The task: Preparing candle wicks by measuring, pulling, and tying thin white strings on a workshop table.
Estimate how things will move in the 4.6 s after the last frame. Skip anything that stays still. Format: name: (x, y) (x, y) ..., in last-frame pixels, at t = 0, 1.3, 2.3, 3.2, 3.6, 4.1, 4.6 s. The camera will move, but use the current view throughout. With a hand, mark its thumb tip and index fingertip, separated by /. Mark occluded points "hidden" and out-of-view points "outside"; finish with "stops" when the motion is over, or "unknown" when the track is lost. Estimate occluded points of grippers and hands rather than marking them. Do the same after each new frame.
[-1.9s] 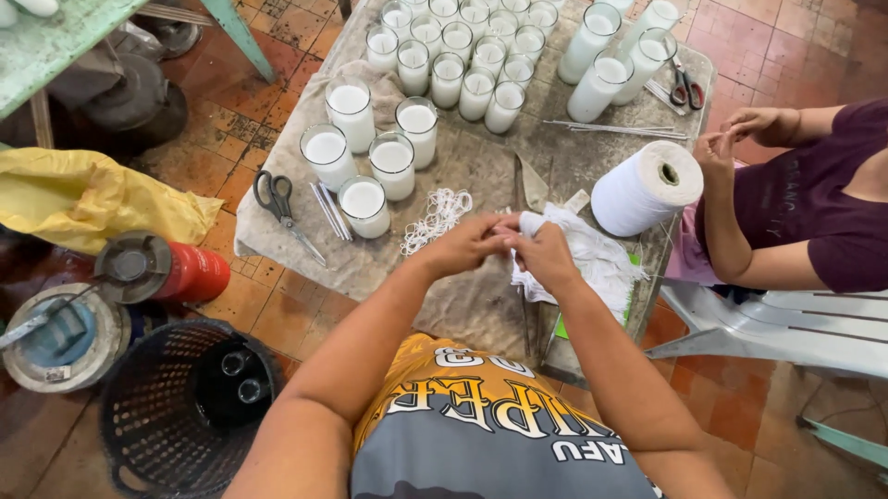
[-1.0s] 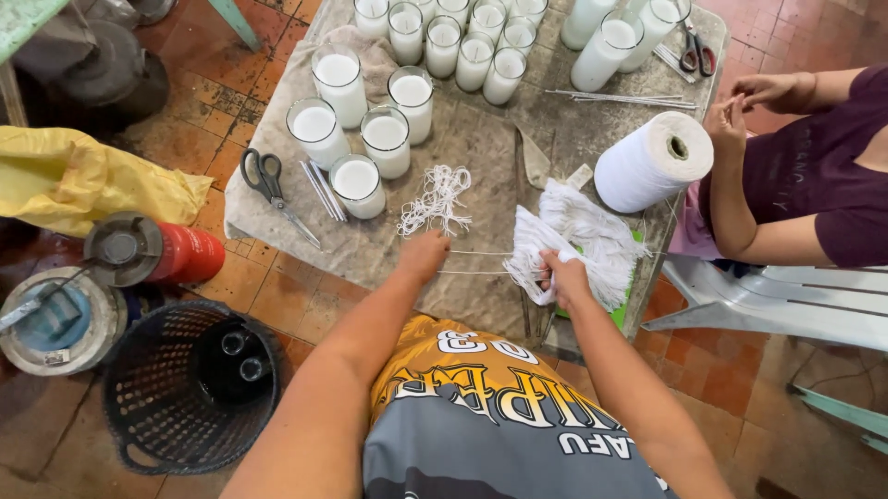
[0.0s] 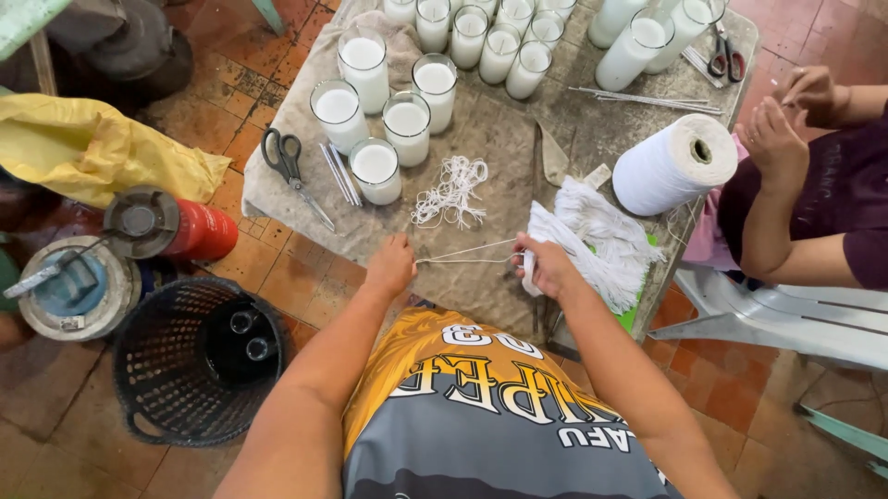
tangled pile of white strings: (451, 193) (451, 193) (451, 193) (451, 193) (460, 189) (474, 184) (474, 184)
small bundle of tied white wicks: (530, 273) (518, 279) (549, 244) (632, 240) (700, 254) (578, 226) (554, 215)
thin white wick string: (468, 255) (532, 243) (533, 210) hidden hidden hidden hidden
thin white wick string: hidden hidden hidden hidden hidden (485, 254) (514, 220)
left hand: (415, 266)/(405, 263) (534, 247)/(535, 236) (530, 214)/(527, 206) (469, 197)/(471, 189) (455, 229)/(451, 225) (506, 207)/(507, 202) (517, 222)/(527, 186)
right hand: (517, 237)/(513, 246) (524, 235)/(509, 222) (541, 216)/(543, 212) (659, 214)/(659, 181) (688, 235)/(727, 207) (545, 227)/(549, 194) (516, 215)/(515, 210)

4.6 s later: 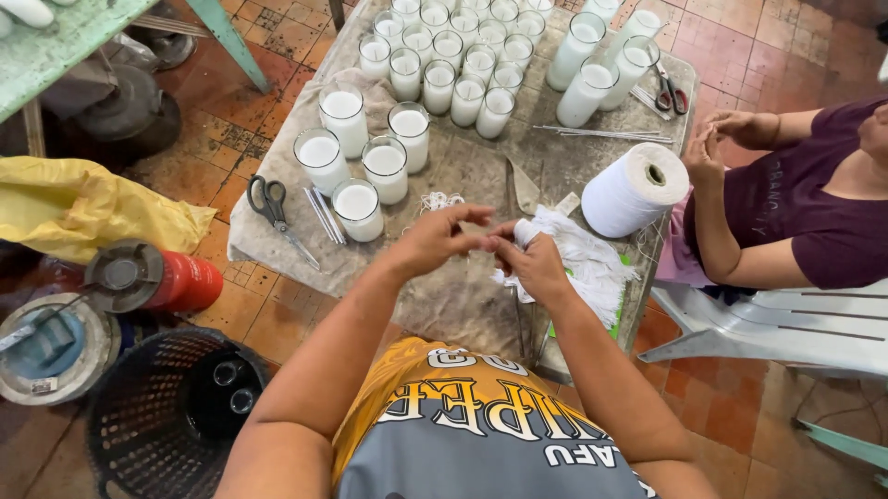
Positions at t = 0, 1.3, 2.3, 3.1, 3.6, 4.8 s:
small bundle of tied white wicks: (524, 238) (525, 313) (522, 316) (524, 318) (529, 323) (498, 294)
thin white wick string: (487, 244) (450, 284) (449, 286) (461, 295) (460, 289) (424, 287)
left hand: (489, 245)/(496, 212) (391, 277)/(390, 279) (403, 287)/(400, 280) (431, 295)/(426, 292) (423, 282)/(417, 277) (488, 287)/(498, 276)
right hand: (489, 240)/(489, 236) (525, 306)/(523, 308) (528, 303)/(522, 307) (528, 304)/(523, 308) (542, 302)/(536, 305) (476, 291)/(480, 292)

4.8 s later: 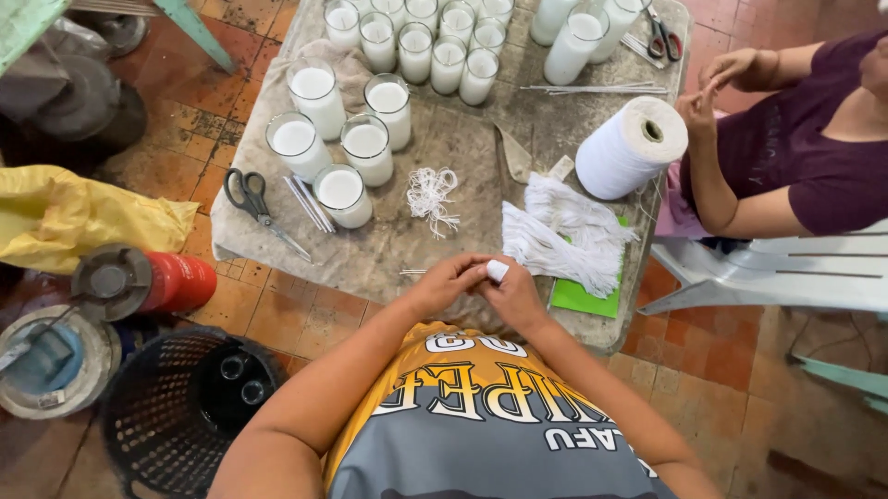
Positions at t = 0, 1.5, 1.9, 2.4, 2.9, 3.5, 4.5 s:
small bundle of tied white wicks: (497, 272) (516, 239) (519, 245) (496, 266) (516, 288) (570, 253) (683, 288)
metal rod strung with white wicks: (513, 233) (513, 233) (513, 233) (513, 233) (513, 233) (513, 233) (572, 239)
thin white wick string: (420, 272) (482, 238) (486, 232) (477, 239) hidden hidden hidden
left hand: (486, 265)/(496, 253) (478, 242)/(477, 237) (484, 235)/(479, 230) (502, 239)/(497, 230) (519, 280)/(518, 277) (542, 264)/(552, 272) (530, 290)/(535, 287)
right hand: (474, 271)/(478, 271) (482, 240)/(483, 239) (492, 238)/(490, 232) (490, 282)/(478, 222) (514, 322)/(511, 241) (617, 229)/(597, 223) (703, 266)/(691, 261)

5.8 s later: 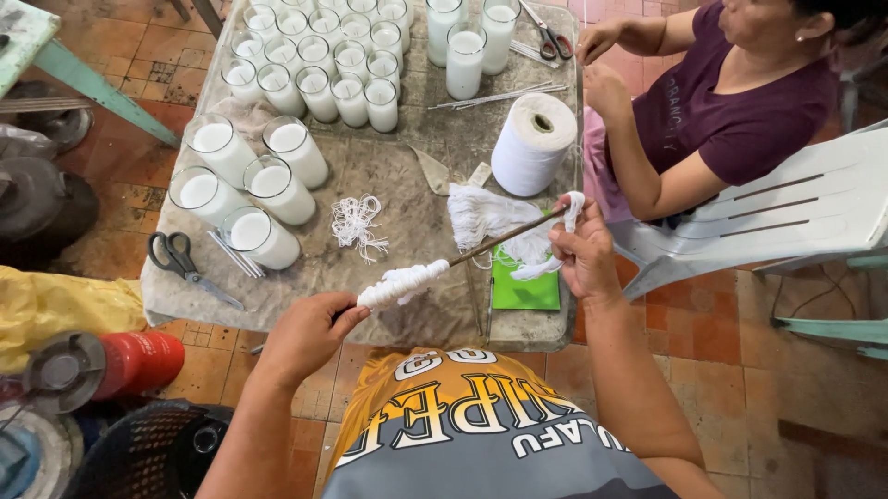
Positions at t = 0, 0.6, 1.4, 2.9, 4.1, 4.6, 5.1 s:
tangled pile of white strings: (358, 225) (358, 225) (358, 225) (403, 253) (367, 270) (388, 275) (362, 281)
small bundle of tied white wicks: (569, 219) (471, 273) hidden hidden hidden hidden hidden
metal rod strung with white wicks: (441, 266) (463, 280) (460, 252) (420, 228) stops
left hand: (360, 308)/(364, 314) (410, 317)/(408, 324) (440, 282)/(434, 301) (372, 245)/(376, 231) (321, 262)/(327, 254) (378, 238)/(372, 239) (377, 250)/(379, 250)
right hand: (549, 233)/(570, 201) (468, 292)/(460, 273) (422, 308)/(424, 218) (401, 263)/(404, 220) (411, 268)/(413, 249) (422, 279)/(422, 262) (393, 253)/(397, 246)

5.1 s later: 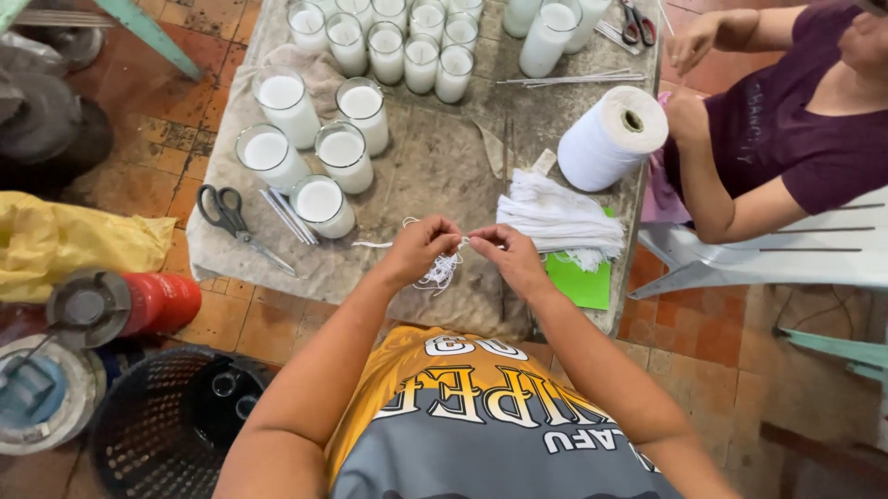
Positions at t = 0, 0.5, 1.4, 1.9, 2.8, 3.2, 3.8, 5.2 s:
tangled pile of white strings: (438, 268) (428, 255) (411, 207) (396, 217) stops
thin white wick string: (463, 240) (476, 219) (540, 298) (476, 266) (489, 276) (493, 271) (477, 274) (481, 236)
left hand: (458, 238)/(459, 238) (409, 235)/(415, 228) (422, 215)/(420, 208) (432, 262)/(427, 272) (462, 263)/(460, 259) (446, 255)/(443, 257) (415, 268)/(413, 267) (480, 240)/(475, 242)
right hand: (471, 242)/(473, 234) (596, 198)/(593, 202) (529, 258)/(524, 257) (525, 260)/(522, 261) (518, 296)/(517, 298) (561, 278)/(555, 280) (553, 270)/(549, 271) (488, 241)/(489, 241)

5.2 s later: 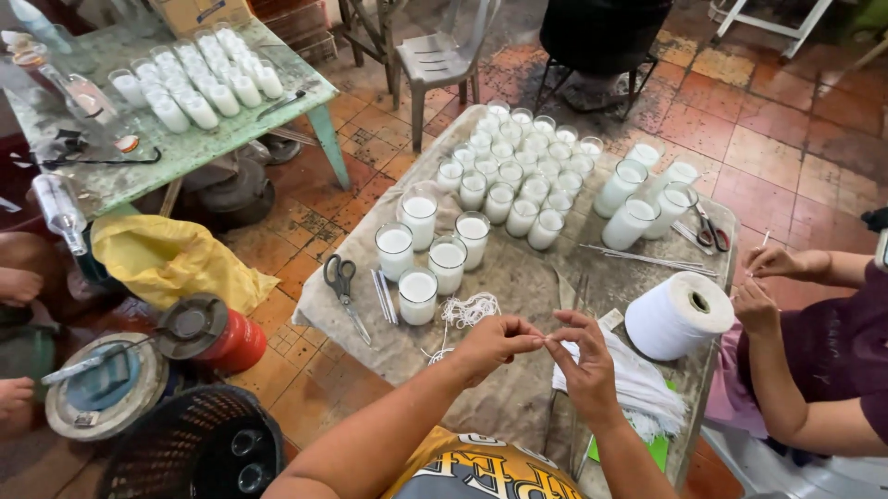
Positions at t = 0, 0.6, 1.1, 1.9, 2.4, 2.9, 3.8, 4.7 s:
tangled pile of white strings: (470, 312) (470, 312) (470, 312) (470, 312) (470, 312) (470, 312) (471, 349) (476, 290)
thin white wick string: (545, 338) (547, 331) (561, 336) (570, 359) (551, 370) (536, 378) (633, 355) (560, 388)
thin white wick string: hidden hidden hidden hidden hidden hidden (635, 379) (549, 345)
left hand: (543, 342)/(539, 343) (542, 330)/(537, 324) (555, 338)/(552, 333) (552, 360)/(552, 352) (477, 357)/(473, 351) (529, 383)/(524, 379) (492, 389)/(498, 368) (545, 344)/(545, 349)
right hand: (550, 343)/(551, 343) (552, 336)/(554, 333) (561, 339)/(568, 334) (576, 367)/(570, 372) (609, 369)/(616, 345) (511, 382)/(514, 372) (626, 359)/(629, 343) (576, 362)/(576, 360)

